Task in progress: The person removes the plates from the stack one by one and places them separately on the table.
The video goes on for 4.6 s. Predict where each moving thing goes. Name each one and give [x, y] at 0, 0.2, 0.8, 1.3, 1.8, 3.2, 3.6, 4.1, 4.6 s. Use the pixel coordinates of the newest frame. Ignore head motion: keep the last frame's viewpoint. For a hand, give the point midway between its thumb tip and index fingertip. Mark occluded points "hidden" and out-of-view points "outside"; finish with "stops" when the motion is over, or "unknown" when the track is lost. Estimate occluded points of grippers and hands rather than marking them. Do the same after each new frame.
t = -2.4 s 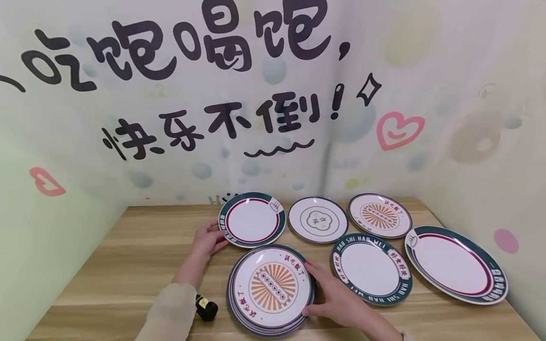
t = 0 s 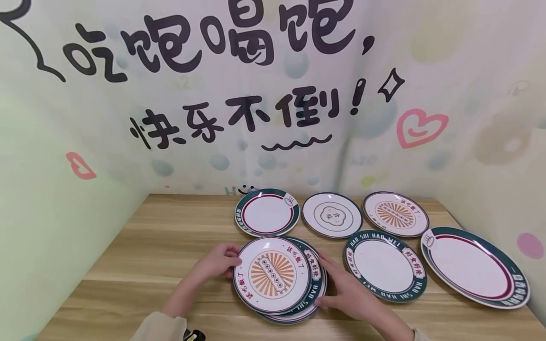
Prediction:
white plate with orange sunburst pattern: [271, 275] [268, 275] [224, 234] [202, 214] [200, 211] [206, 214] stops
left hand: [243, 258] [238, 255] [193, 234] [175, 222] [177, 222] [175, 222] [182, 223] [201, 232] [224, 245]

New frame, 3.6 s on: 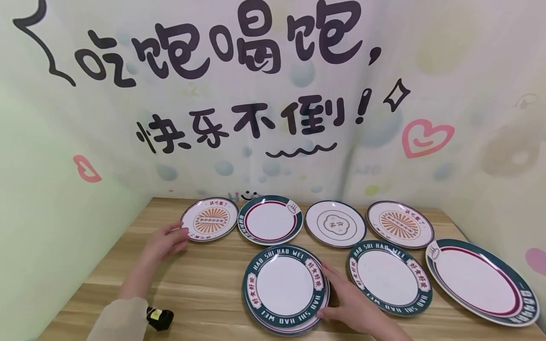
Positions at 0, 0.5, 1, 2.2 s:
round plate with teal lettered rim: [285, 286] [285, 286] [285, 286] [275, 282]
left hand: [185, 227] [204, 237] [226, 251] [245, 264]

